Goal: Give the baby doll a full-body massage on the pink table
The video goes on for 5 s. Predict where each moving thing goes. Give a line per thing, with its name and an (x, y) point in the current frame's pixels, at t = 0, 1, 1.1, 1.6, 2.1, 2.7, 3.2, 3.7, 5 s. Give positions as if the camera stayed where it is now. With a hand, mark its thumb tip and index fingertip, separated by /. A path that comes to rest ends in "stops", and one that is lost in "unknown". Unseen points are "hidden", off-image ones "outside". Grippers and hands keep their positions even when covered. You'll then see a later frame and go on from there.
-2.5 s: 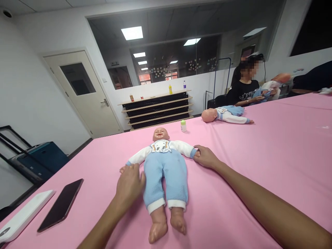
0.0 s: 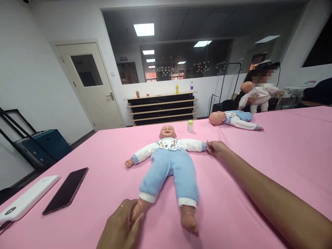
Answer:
left hand: (140, 210)/(140, 205) (150, 197)/(148, 196) (141, 212)/(139, 216) (150, 176)/(150, 173) (171, 162)/(169, 165) (141, 210)/(141, 209) (179, 162)/(180, 161) (147, 209)/(148, 205) (143, 190)/(139, 192)
right hand: (205, 141)/(208, 143) (190, 128)/(193, 131) (203, 136)/(204, 138) (188, 127)/(191, 131) (169, 134)/(174, 136) (204, 141)/(207, 142) (164, 144)/(164, 141) unknown

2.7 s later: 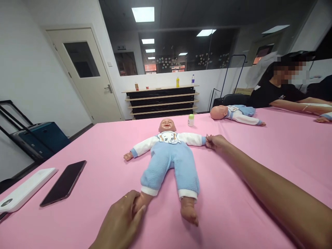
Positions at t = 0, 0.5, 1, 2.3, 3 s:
left hand: (140, 203)/(140, 202) (179, 156)/(181, 155) (145, 203)/(147, 199) (141, 185)/(137, 186) (158, 154)/(158, 153)
right hand: (205, 135)/(209, 137) (164, 137)/(164, 134) unknown

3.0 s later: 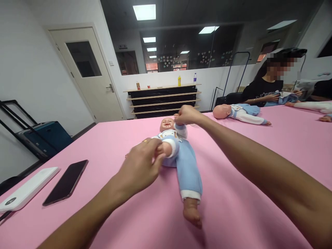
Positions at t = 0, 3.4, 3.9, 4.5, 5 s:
left hand: (161, 155)/(161, 154) (142, 201)/(145, 194) (147, 177)/(149, 172) (164, 172)/(164, 171) (140, 208)/(141, 201)

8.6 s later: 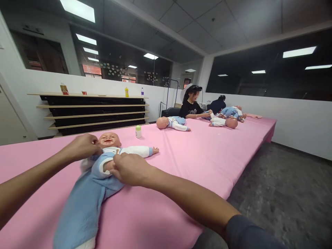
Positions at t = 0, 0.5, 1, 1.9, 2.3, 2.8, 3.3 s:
baby doll in blue and white outfit: (96, 176) (100, 175) (100, 173) (113, 171) (109, 171) (108, 173) (111, 172)
right hand: (112, 169)/(118, 163) (159, 201)/(160, 197) (138, 164)/(140, 163) (161, 198)/(162, 192) (156, 173)/(157, 166) (118, 180)/(118, 179) (159, 205)/(159, 197)

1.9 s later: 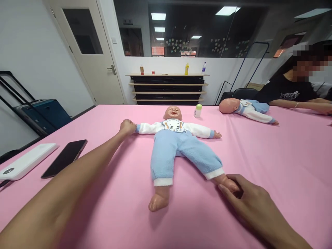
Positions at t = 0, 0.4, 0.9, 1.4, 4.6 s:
left hand: (137, 128)/(135, 128) (146, 111)/(144, 111) (176, 121)/(175, 119) (137, 127)/(135, 127) (138, 123)/(134, 123)
right hand: (224, 185)/(223, 180) (227, 159)/(228, 152) (185, 148)/(183, 148) (220, 190)/(218, 183) (226, 187)/(228, 189)

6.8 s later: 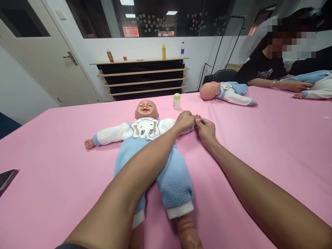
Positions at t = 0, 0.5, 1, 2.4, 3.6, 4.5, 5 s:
left hand: (195, 118)/(194, 121) (200, 118)/(199, 119) (200, 117)/(198, 122) (198, 121)/(199, 114) (198, 131)/(195, 128) (198, 125)/(193, 124) (197, 124)/(194, 124)

